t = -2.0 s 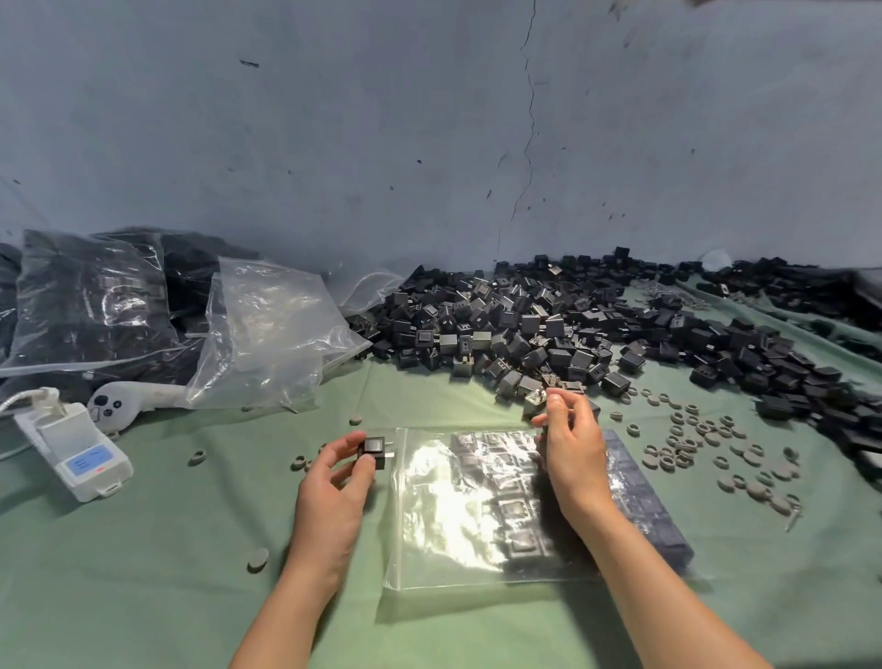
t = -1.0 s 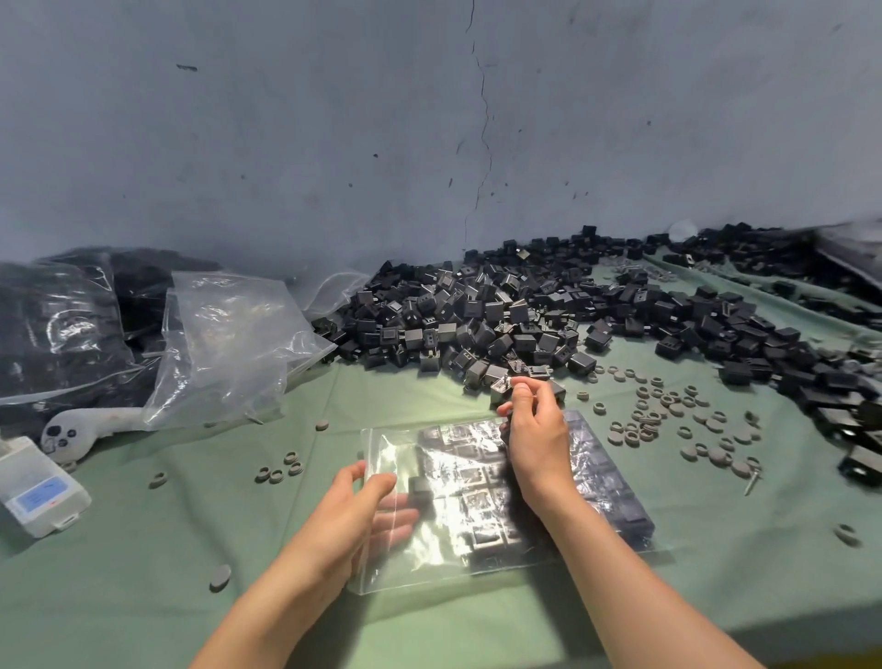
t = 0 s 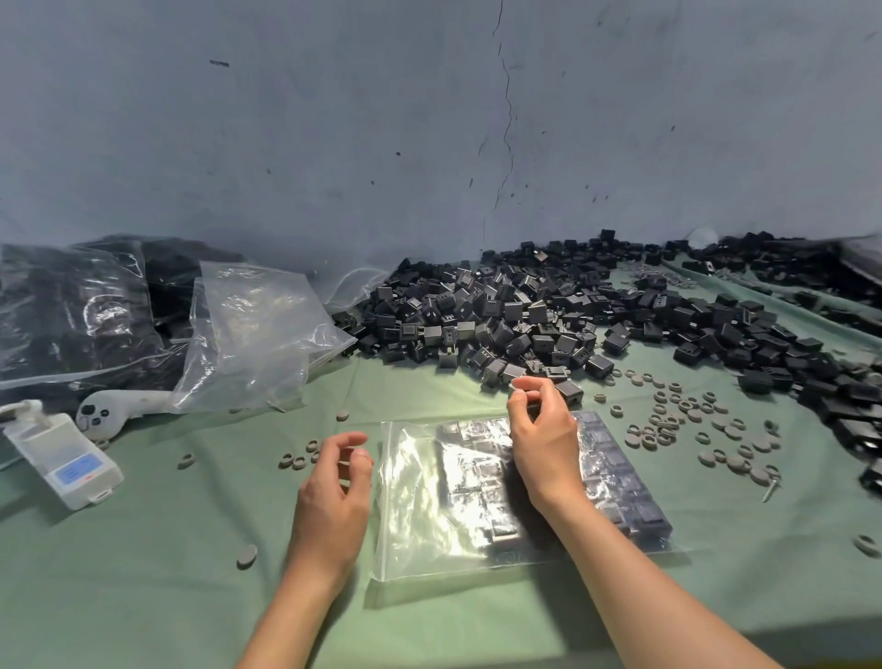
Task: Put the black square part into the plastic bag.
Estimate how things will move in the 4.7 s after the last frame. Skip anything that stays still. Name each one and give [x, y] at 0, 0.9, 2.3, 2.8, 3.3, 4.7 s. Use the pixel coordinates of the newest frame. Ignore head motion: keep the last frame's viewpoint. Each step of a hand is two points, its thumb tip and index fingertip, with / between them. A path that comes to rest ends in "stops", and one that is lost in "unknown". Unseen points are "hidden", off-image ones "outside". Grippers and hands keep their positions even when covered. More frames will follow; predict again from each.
clear zip bag of black parts: [515, 497] [515, 497] [521, 499] [527, 497] [532, 497] [532, 514]
black square part: hidden [367, 457] [421, 523] [450, 510] [459, 503] hidden
black square part: hidden [409, 435] [548, 421] [550, 420] [551, 421] [543, 405]
left hand: [360, 448]/[369, 445] [373, 459]/[364, 443] [395, 508]/[382, 460] [411, 507]/[415, 457] [438, 517]/[443, 465] [366, 476]/[391, 470]
right hand: [515, 389]/[511, 385] [398, 405]/[389, 407] [543, 427]/[539, 403] [542, 426]/[540, 400] [541, 426]/[539, 400] [528, 410]/[541, 388]

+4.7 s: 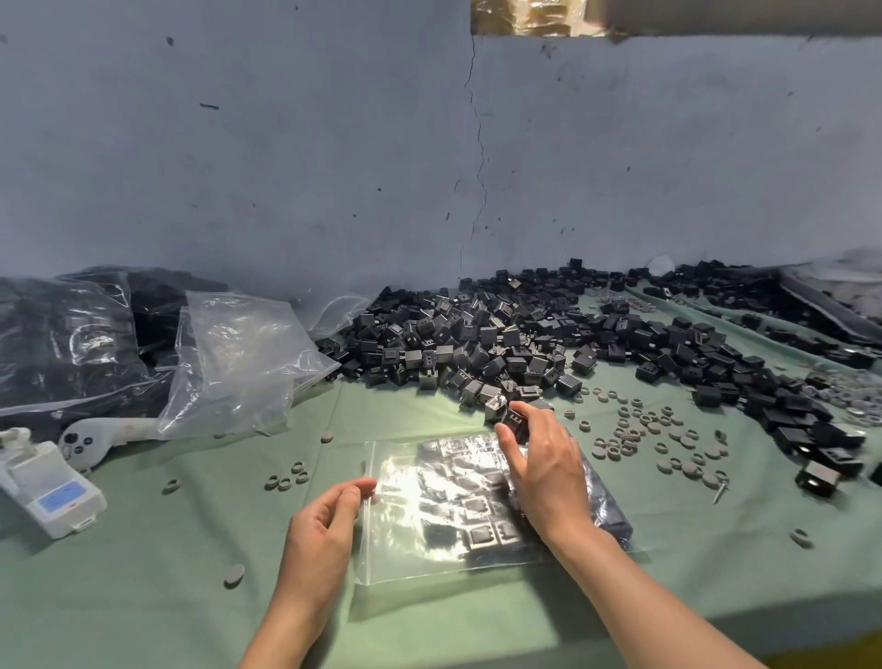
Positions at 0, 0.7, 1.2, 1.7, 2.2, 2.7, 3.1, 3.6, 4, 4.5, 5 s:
black square part: [515, 421] [371, 467] [387, 530] [407, 552] [443, 542] [452, 547] stops
left hand: [352, 492]/[375, 485] [356, 464]/[356, 444] [364, 513]/[368, 533] [387, 525]/[376, 485] [426, 551]/[433, 506] [331, 509]/[351, 502] [324, 510]/[345, 502] [413, 423]/[409, 399] [516, 416]/[499, 368] [526, 413]/[491, 383] [529, 402]/[508, 372]
right hand: [502, 425]/[514, 405] [372, 480]/[359, 390] [507, 484]/[513, 441] [513, 480]/[512, 451] [515, 483]/[511, 456] [479, 511]/[469, 489] [474, 536]/[456, 520] [521, 405]/[526, 371] [522, 413]/[529, 388] stops

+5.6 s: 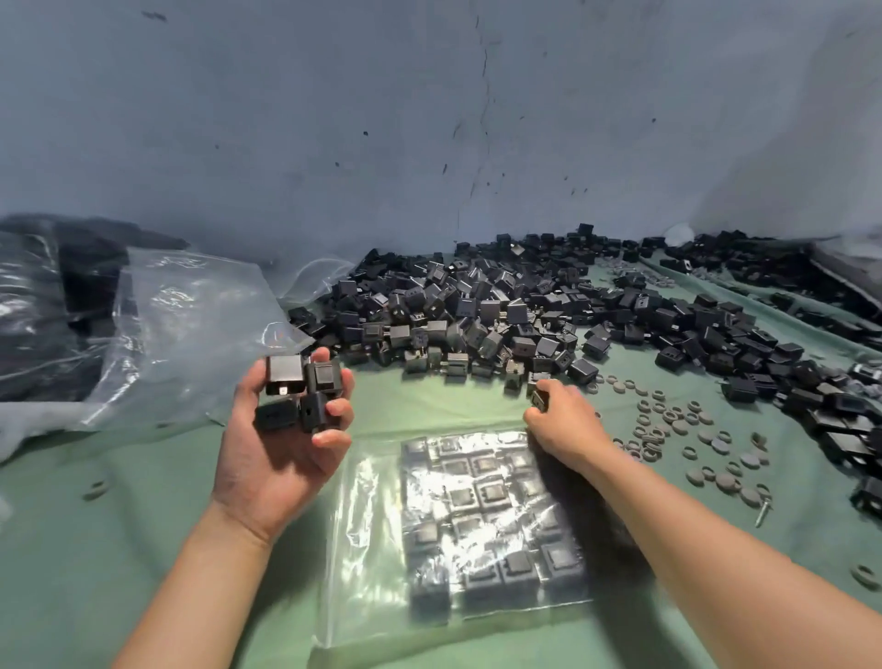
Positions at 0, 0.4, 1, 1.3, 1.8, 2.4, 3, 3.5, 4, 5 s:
handful of black square parts: [299, 393] [246, 474] [209, 475] [223, 487] [447, 483] [584, 427] [514, 447] [511, 449] [512, 445] [516, 453]
black square part: hidden hidden hidden [174, 478] [398, 443] [269, 500] [320, 506] [365, 488] [384, 474] hidden
left hand: [276, 361]/[327, 353] [214, 438]/[271, 424] [185, 453]/[246, 438] [211, 446]/[226, 421] [438, 428]/[413, 389] [288, 478]/[271, 482] [352, 521]/[332, 471] [357, 496]/[343, 467] [366, 478]/[370, 448] [506, 452]/[484, 425]
right hand: [532, 412]/[539, 380] [423, 375]/[433, 349] [201, 488]/[208, 444] [237, 438]/[243, 423] [446, 434]/[404, 445] [581, 390]/[583, 380] [502, 456]/[501, 416] [500, 457]/[499, 420] [503, 460]/[506, 415] [497, 458]/[510, 422]

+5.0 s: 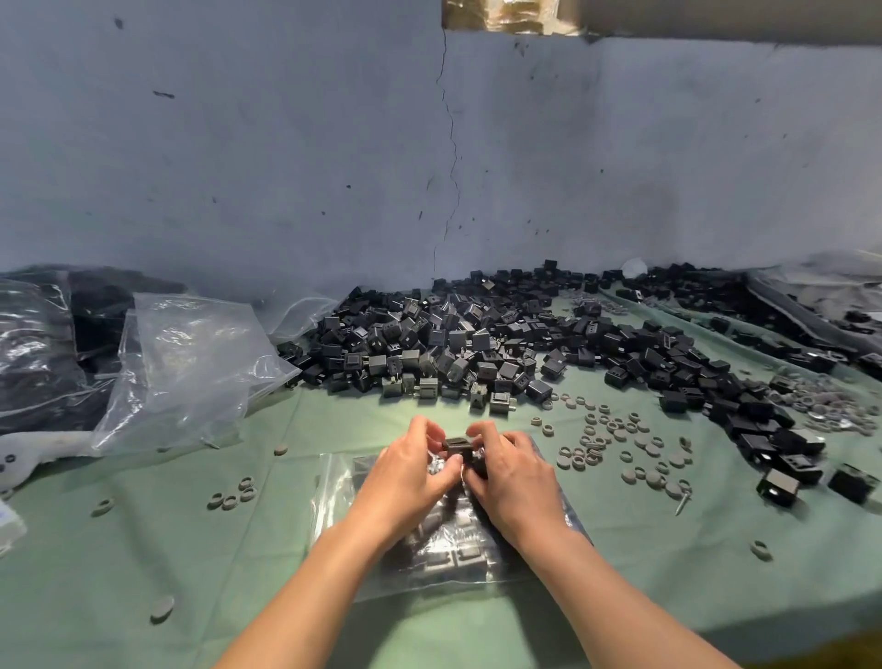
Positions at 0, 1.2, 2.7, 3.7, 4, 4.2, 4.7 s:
handful of black square parts: [474, 459] [478, 465] [446, 443] [498, 447] stops
black square part: [456, 446] [355, 504] hidden hidden hidden hidden hidden
black square part: hidden hidden [415, 422] [298, 524] [293, 536] [300, 536] [354, 532]
left hand: [462, 456]/[445, 435] [345, 525]/[349, 486] [383, 431]/[381, 419] [308, 529]/[305, 496] [309, 526]/[319, 500] [324, 536]/[324, 502] [351, 527]/[335, 519]
right hand: [458, 464]/[469, 432] [461, 458]/[469, 426] [410, 394]/[421, 375] [478, 444]/[482, 425] stops

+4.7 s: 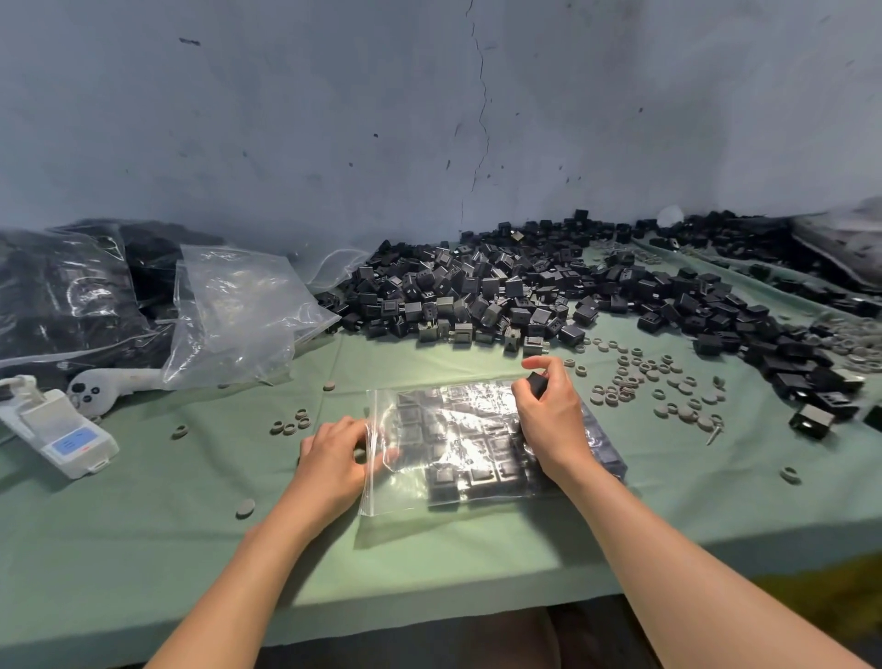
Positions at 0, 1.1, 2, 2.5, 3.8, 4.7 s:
handful of black square parts: [537, 383] [456, 432] [526, 375] [508, 401] hidden hidden
black square part: hidden [428, 391] [363, 464] [408, 456] hidden hidden
black square part: hidden hidden hidden hidden [357, 474] [386, 489]
left hand: [402, 448]/[386, 444] [443, 409]/[438, 368] [362, 480]/[369, 448] [403, 471]/[378, 470] [338, 500]/[350, 491] [358, 458]/[371, 442]
right hand: [520, 382]/[521, 366] [432, 335]/[400, 374] [510, 363]/[510, 349] [494, 390]/[489, 388] [507, 438]/[503, 411] [513, 443]/[508, 419]

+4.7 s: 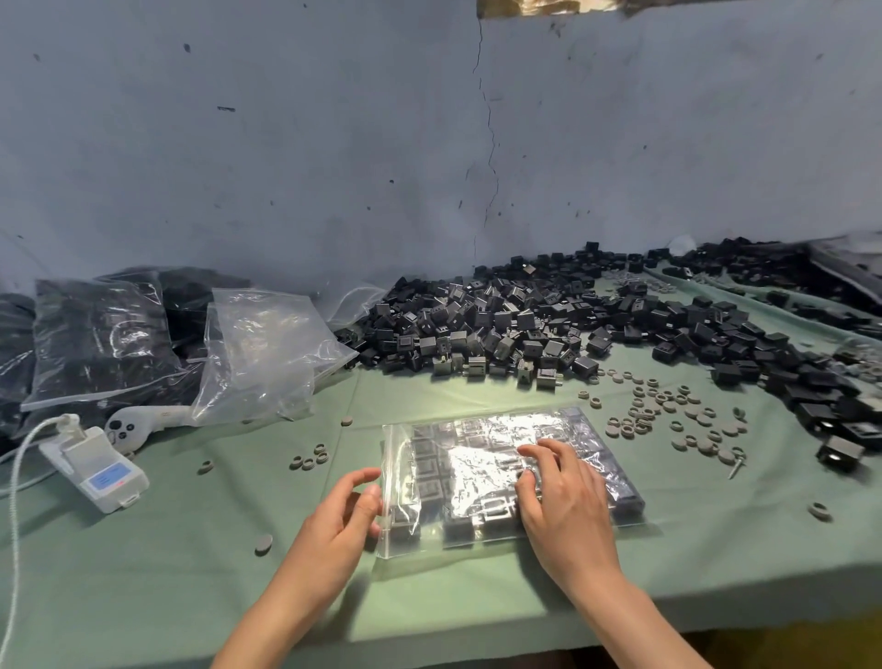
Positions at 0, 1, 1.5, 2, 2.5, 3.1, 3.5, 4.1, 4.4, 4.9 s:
clear zip bag of black parts: [502, 477] [500, 478] [500, 477] [488, 495] stops
black square part: [401, 524] [412, 535] [425, 531] [433, 531] [433, 531] [433, 531] [433, 531] [433, 531] hidden hidden
left hand: [373, 492]/[385, 476] [395, 517]/[407, 479] [402, 529]/[406, 487] [351, 481]/[360, 460] [362, 428]/[366, 419] [355, 405]/[359, 410] [356, 407]/[356, 413] stops
right hand: [527, 477]/[521, 453] [531, 478]/[524, 453] [530, 479]/[522, 454] [529, 478]/[521, 455] [506, 416]/[503, 383] [417, 372]/[415, 328] [400, 370]/[411, 346] [407, 375]/[426, 335] [379, 375]/[394, 343] [368, 382]/[384, 363]

